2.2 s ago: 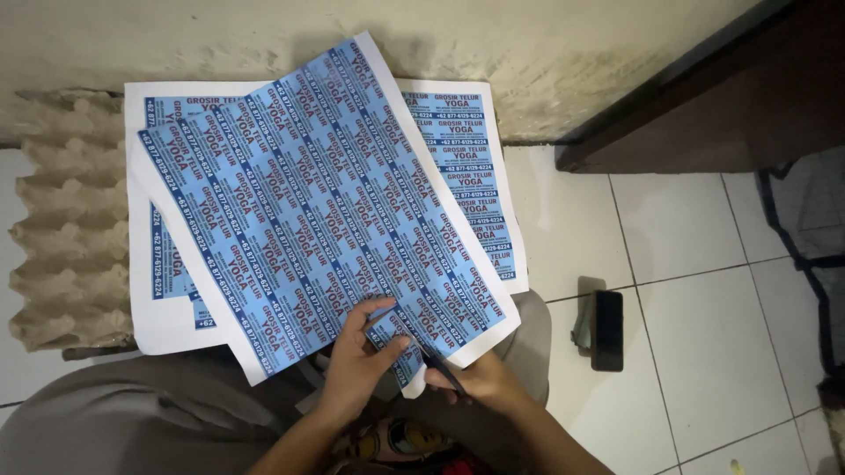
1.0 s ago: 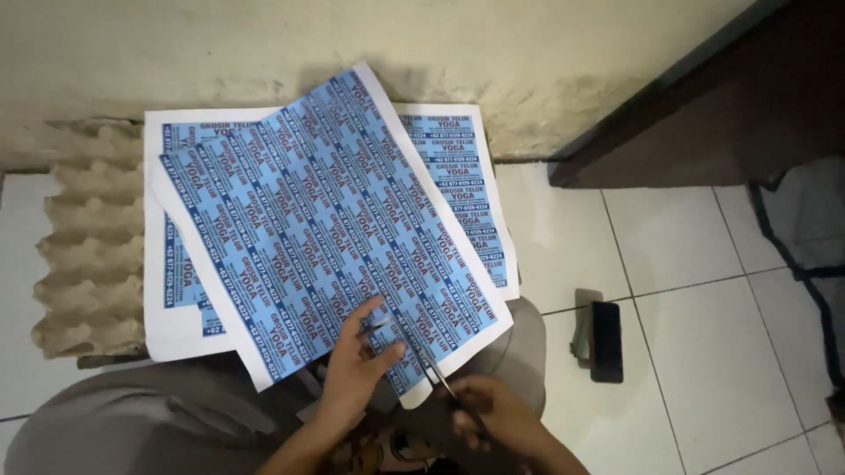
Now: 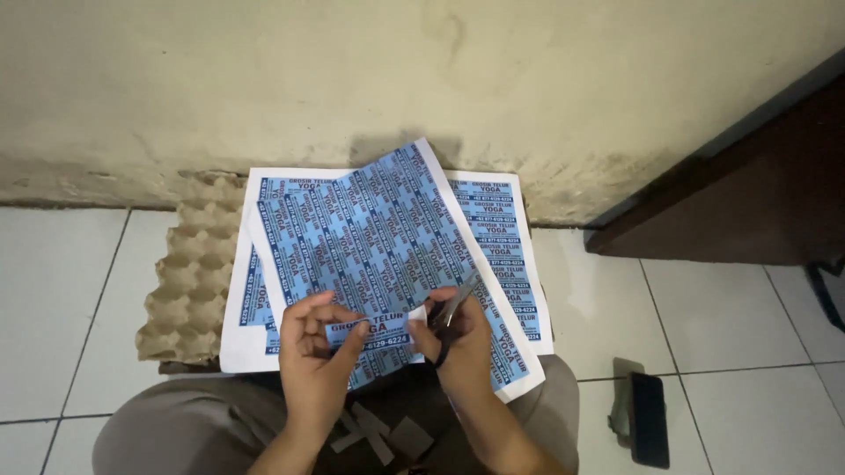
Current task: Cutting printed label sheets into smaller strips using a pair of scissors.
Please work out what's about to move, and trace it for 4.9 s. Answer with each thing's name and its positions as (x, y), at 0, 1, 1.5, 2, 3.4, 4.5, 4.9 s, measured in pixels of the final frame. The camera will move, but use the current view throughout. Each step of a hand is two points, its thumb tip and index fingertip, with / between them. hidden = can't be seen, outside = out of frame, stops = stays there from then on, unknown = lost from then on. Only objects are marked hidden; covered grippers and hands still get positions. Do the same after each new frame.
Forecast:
black-handled scissors: (446, 317) (439, 350) (451, 324) (456, 309) (430, 385) stops
small blue label strip: (376, 335) (382, 401) (384, 377) (379, 362) (360, 373) stops
left hand: (364, 327)/(333, 297) (395, 370)/(414, 358) (388, 343)/(404, 329) (391, 333)/(402, 317) (387, 355)/(395, 333) stops
right hand: (411, 323)/(430, 301) (407, 364)/(417, 334) (414, 337)/(424, 302) (423, 331)/(440, 289) (412, 410)/(426, 377) stops

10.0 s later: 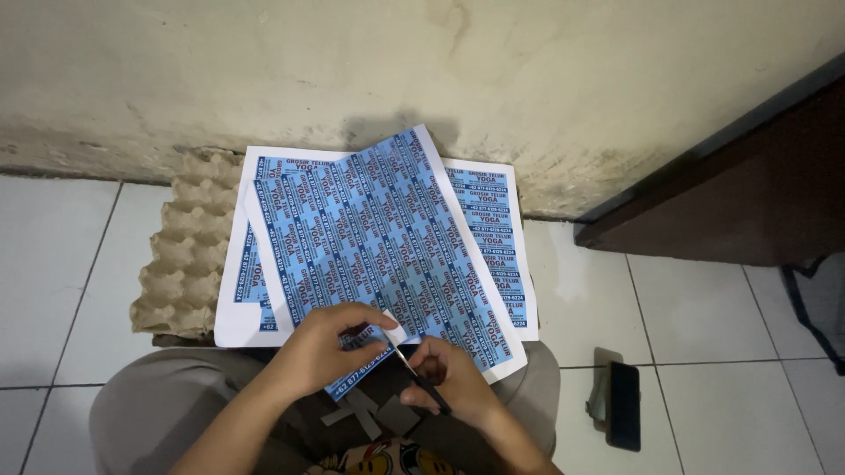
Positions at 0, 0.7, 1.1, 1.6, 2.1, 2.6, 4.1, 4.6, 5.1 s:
black-handled scissors: (416, 376) (418, 386) (414, 386) (477, 372) (527, 312) (519, 313) hidden hidden hidden
small blue label strip: (357, 364) (357, 380) (358, 381) (292, 307) (238, 246) (244, 245) (341, 270) (328, 242) hidden
small white paper offcut: hidden hidden (397, 352) (389, 396) (351, 387) (351, 387) (351, 387) (351, 387) hidden
left hand: (385, 346)/(396, 327) (387, 360)/(400, 343) (387, 362)/(399, 342) (368, 397)/(398, 368) (251, 248)/(239, 242) (248, 244)/(247, 244) (336, 304)/(334, 258) (330, 283)/(329, 261) (259, 275)/(329, 275)
right hand: (399, 395)/(415, 373) (400, 404)/(413, 378) (397, 407)/(412, 383) (452, 383)/(471, 363) (495, 314)/(532, 285) (500, 319)/(522, 300) unknown

